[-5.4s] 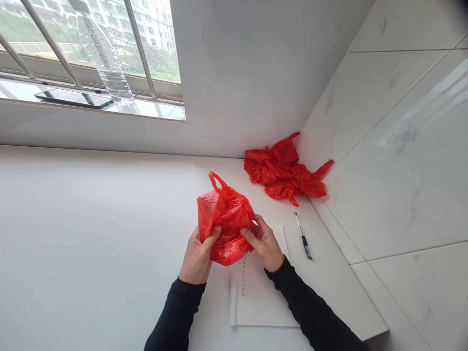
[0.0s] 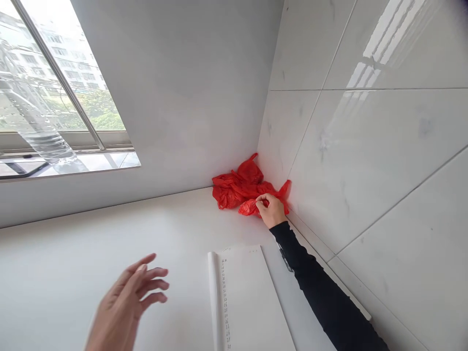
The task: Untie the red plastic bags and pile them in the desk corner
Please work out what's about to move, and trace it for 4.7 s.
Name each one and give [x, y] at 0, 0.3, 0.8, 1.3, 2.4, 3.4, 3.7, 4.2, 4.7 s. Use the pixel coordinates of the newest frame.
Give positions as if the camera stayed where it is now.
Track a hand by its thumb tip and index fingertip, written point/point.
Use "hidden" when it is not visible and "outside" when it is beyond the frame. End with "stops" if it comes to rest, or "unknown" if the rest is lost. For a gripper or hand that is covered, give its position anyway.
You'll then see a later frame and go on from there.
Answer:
red plastic bag: [251, 207] [200, 274] [208, 287] [206, 284] [210, 292] [208, 284] [201, 278] [198, 277] [202, 273]
left hand: [165, 264]/[168, 255] [193, 262]/[207, 258] [204, 276]/[206, 269] [202, 271]/[205, 265] [205, 277]/[206, 268] [198, 272]/[203, 283] [193, 273]/[197, 269] [190, 273]/[192, 265] [203, 282]/[199, 264]
right hand: [260, 204]/[257, 204] [225, 266]/[216, 269] [217, 263]/[215, 258] [221, 262]/[222, 260] [218, 267]/[214, 263] [223, 259]/[218, 269] [217, 273]/[214, 264] [217, 277]/[214, 264] [219, 270]/[214, 263]

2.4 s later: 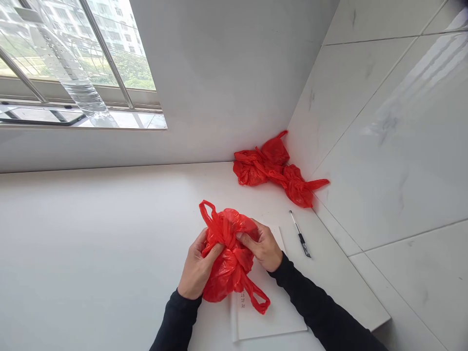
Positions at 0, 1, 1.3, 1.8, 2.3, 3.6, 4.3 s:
red plastic bag: [228, 253] [226, 247] [220, 240] [217, 239] [221, 236] [227, 228] [225, 231]
left hand: [224, 239]/[224, 232] [217, 234]/[220, 245] [213, 234]/[215, 232] [210, 233]/[210, 227] [223, 244]/[218, 227] [221, 239]/[217, 222] [221, 239]/[216, 222]
right hand: [238, 233]/[233, 229] [242, 227]/[236, 235] [236, 238]/[232, 230] [235, 242]/[232, 230] [239, 236]/[232, 229] [234, 243]/[234, 221] [237, 236]/[233, 223]

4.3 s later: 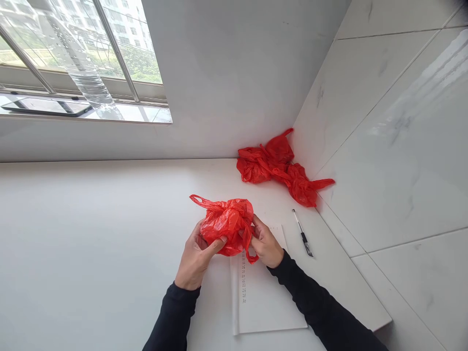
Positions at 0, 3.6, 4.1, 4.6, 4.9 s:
red plastic bag: [252, 165] [242, 166] [201, 250] [215, 250] [226, 246]
left hand: [224, 234]/[219, 217] [139, 229]/[154, 224] [183, 238]/[198, 242] unknown
right hand: [241, 232]/[236, 218] [250, 177]/[247, 172] [249, 220]/[239, 215] [247, 223]/[242, 222] [250, 220]/[244, 215]

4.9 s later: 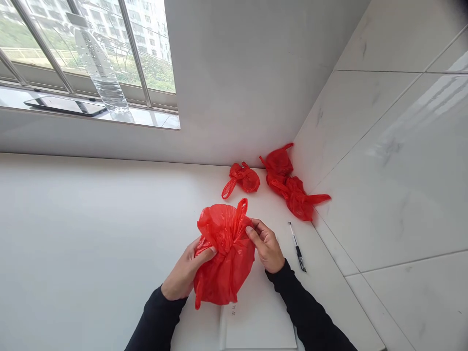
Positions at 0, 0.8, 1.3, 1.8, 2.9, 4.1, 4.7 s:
red plastic bag: [223, 253] [216, 244] [223, 256] [218, 250] [213, 245] [215, 242] [218, 236]
left hand: [219, 247]/[223, 241] [221, 253]/[221, 241] [228, 276]/[224, 268] [225, 258]/[224, 244] [224, 248]/[220, 233] [224, 251]/[224, 240] [218, 241]/[219, 227]
right hand: [248, 229]/[242, 223] [239, 246]/[237, 226] [244, 235]/[243, 242] [239, 240]/[237, 237] [241, 242]/[232, 232] [235, 249]/[237, 221] [242, 238]/[240, 226]

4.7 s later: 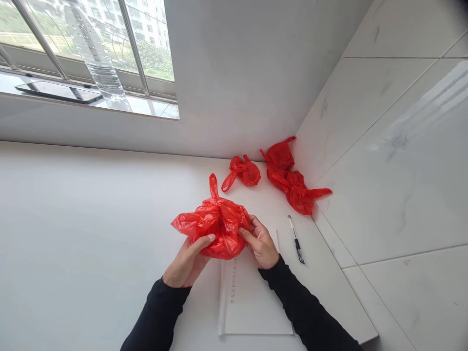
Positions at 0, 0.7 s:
left hand: [216, 231]/[217, 218] [220, 240]/[221, 230]

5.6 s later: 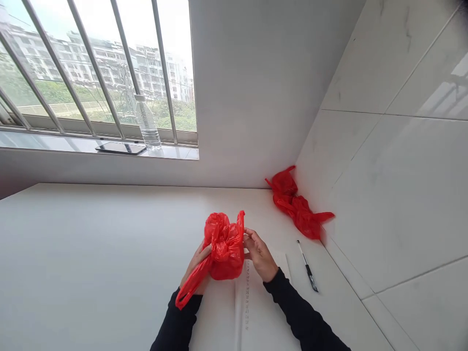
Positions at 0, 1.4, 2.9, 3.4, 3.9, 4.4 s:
red plastic bag: [223, 248] [233, 254] [233, 250] [234, 267] [238, 263] [226, 250]
left hand: [216, 242]/[221, 231] [221, 254]/[222, 259] [230, 251]/[230, 245] [231, 259]/[232, 247] [232, 256]/[233, 246] [208, 238]/[211, 228]
right hand: [246, 235]/[238, 231] [250, 246]/[246, 244] [248, 250]/[243, 244] [262, 237]/[245, 243] [260, 236]/[248, 241] [253, 245]/[245, 232]

